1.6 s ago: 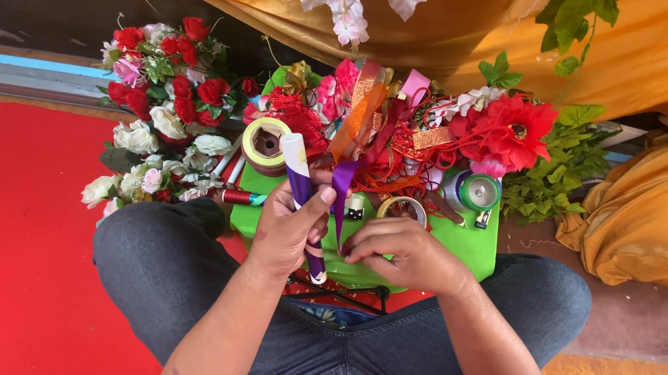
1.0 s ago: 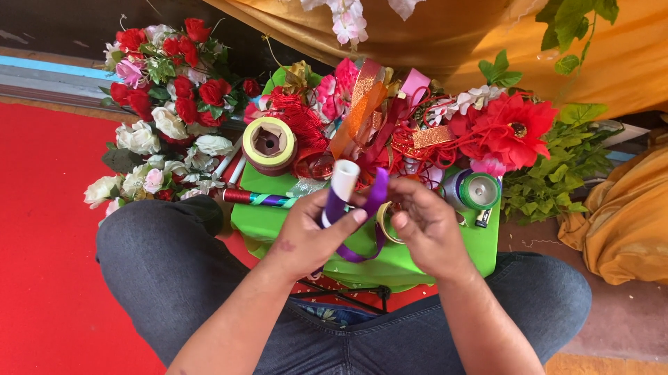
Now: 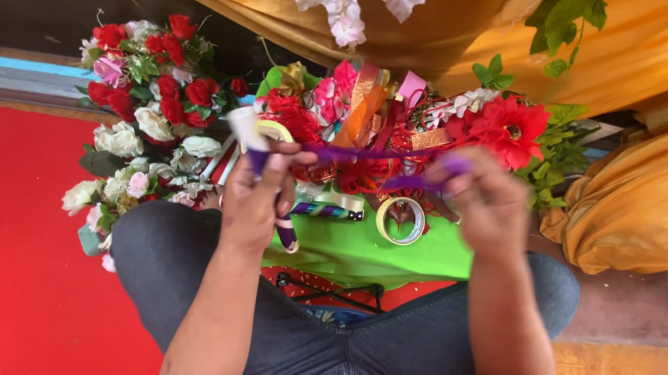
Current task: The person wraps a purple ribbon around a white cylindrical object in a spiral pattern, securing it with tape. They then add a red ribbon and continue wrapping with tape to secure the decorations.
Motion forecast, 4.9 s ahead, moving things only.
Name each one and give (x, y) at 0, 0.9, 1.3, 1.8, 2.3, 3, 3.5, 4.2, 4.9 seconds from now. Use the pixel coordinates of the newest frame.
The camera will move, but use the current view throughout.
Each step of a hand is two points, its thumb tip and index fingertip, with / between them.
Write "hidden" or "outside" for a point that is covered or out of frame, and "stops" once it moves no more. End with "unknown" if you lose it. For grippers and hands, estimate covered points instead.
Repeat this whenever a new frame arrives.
white tube wrapped in purple ribbon: (264, 175) (275, 169) (276, 171) (289, 173) (281, 172) (333, 195) (328, 191) (321, 185) (321, 206)
loose purple satin ribbon: (402, 167) (396, 99) (405, 124) stops
dark red satin ribbon: (382, 139) (382, 139) (357, 169) (404, 133) (414, 62) (364, 144) (393, 136) (363, 172) (336, 151)
left hand: (279, 155)/(293, 148) (286, 150)/(300, 146) (289, 152)/(302, 147) (309, 159)/(318, 151) (304, 163)/(309, 148) (364, 209)/(361, 194) (362, 206)/(359, 190) (359, 198)/(349, 163) (362, 208)/(352, 187)
right hand: (450, 179)/(443, 185) (366, 158)/(366, 156) (371, 159)/(371, 158) (448, 71)/(447, 71) (501, 36)/(511, 10) (395, 173)/(399, 154) (414, 169)/(434, 130) (374, 190)/(379, 180) (364, 189)/(368, 192)

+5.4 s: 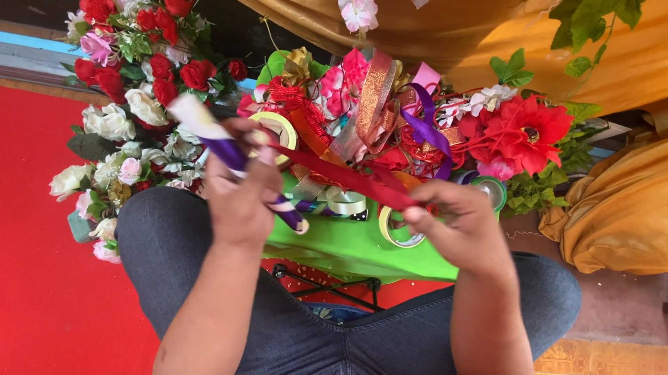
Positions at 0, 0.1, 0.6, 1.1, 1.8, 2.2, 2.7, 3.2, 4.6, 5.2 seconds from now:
white tube wrapped in purple ribbon: (235, 161) (211, 156) (165, 161) (208, 162) (321, 180) (314, 169) (328, 174) (355, 206) (342, 202) (343, 204)
dark red satin ribbon: (350, 178) (335, 171) (342, 149) (347, 163) (354, 189) (382, 142) (387, 129) stops
thin yellow tape roll: (402, 224) (402, 224) (402, 224) (402, 224) (402, 224) (402, 224) (401, 217) (405, 199) (364, 172) (366, 175)
left hand: (271, 152)/(249, 127) (238, 142)/(221, 118) (151, 131)/(142, 130) (240, 148)/(218, 142) (355, 184)/(339, 167) (346, 171)/(335, 150) (357, 180)/(357, 171) (389, 225)/(388, 207) (375, 201)/(365, 201) (376, 205)/(368, 206)
right hand: (408, 212)/(406, 208) (430, 212)/(429, 211) (536, 166)/(525, 169) (469, 180)/(446, 146) (398, 192)/(403, 170) (410, 168)/(443, 117) (401, 236)/(398, 240) (415, 227)/(415, 223) (383, 197)/(383, 190) (388, 199)/(395, 190)

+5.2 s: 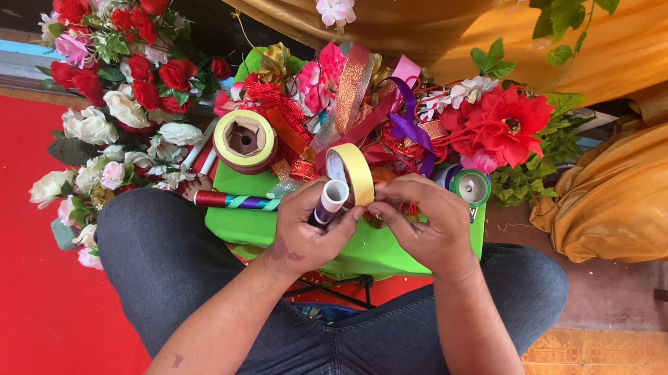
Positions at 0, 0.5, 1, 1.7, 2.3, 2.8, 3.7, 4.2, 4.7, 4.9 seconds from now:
white tube wrapped in purple ribbon: (328, 205) (332, 207) (326, 200) (330, 198) (325, 191) (335, 197) (346, 198) (343, 198) (355, 210) (314, 188)
thin yellow tape roll: (350, 175) (345, 177) (347, 172) (345, 174) (343, 176) (347, 176) (352, 170) (364, 172) (382, 174) (393, 201)
left hand: (361, 205)/(353, 206) (362, 203)/(350, 211) (356, 198)/(348, 202) (357, 196)/(348, 206) (349, 200)/(339, 211) (367, 205)/(362, 190) (357, 200)/(358, 203) (362, 200)/(362, 209) (380, 218)/(381, 212) (349, 194)/(349, 170)
right hand: (372, 199)/(379, 189) (378, 193)/(376, 195) (363, 199)/(366, 187) (366, 195)/(365, 191) (366, 195)/(363, 198) (365, 200)/(371, 189) (371, 194)/(378, 199) (378, 189)/(377, 198) (391, 198)/(418, 173) (392, 235)/(416, 208)

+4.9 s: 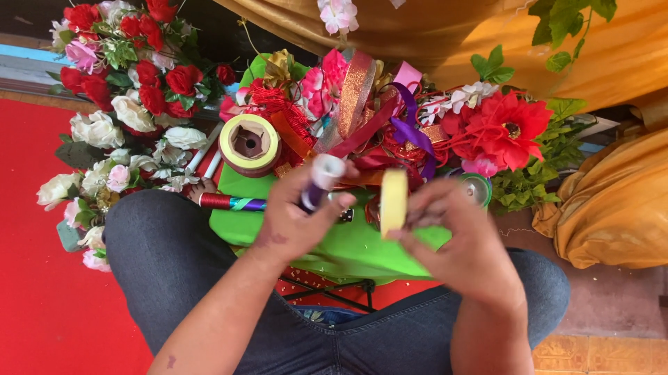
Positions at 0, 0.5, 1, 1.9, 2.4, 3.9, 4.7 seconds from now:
white tube wrapped in purple ribbon: (316, 191) (276, 179) (284, 177) (298, 189) (289, 181) (322, 198) (323, 200)
dark red satin ribbon: (364, 135) (364, 135) (364, 135) (352, 187) (359, 195) (358, 187) (356, 186)
thin yellow tape roll: (394, 203) (382, 227) stops
left hand: (351, 196)/(350, 173) (315, 172)/(310, 150) (320, 172)/(318, 153) (345, 190)/(334, 171) (331, 176)/(323, 163) (357, 194)/(362, 188) (358, 192)/(362, 186)
right hand: (393, 237)/(416, 211) (363, 228)/(372, 203) (352, 196)/(343, 160) (352, 253)/(340, 233) (413, 212)/(420, 196) (393, 185)/(389, 186) (388, 185)/(387, 183)

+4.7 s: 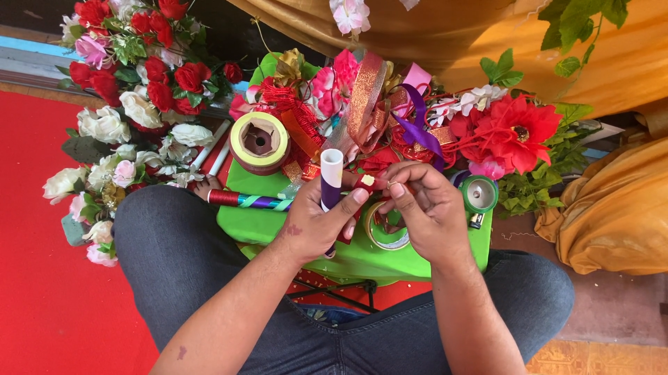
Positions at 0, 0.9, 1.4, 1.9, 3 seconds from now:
white tube wrapped in purple ribbon: (330, 198) (333, 191) (342, 194) (354, 205) (356, 208)
dark red satin ribbon: (365, 184) (366, 185) (378, 188) (388, 195) (385, 187)
left hand: (365, 191)/(369, 185) (366, 190)/(368, 184) (372, 192)/(374, 199) (369, 203)/(380, 199) (369, 206)/(381, 197)
right hand: (395, 185)/(394, 183) (401, 186)/(403, 176) (405, 191)/(406, 190) (388, 194)/(390, 193) (386, 192)/(388, 191)

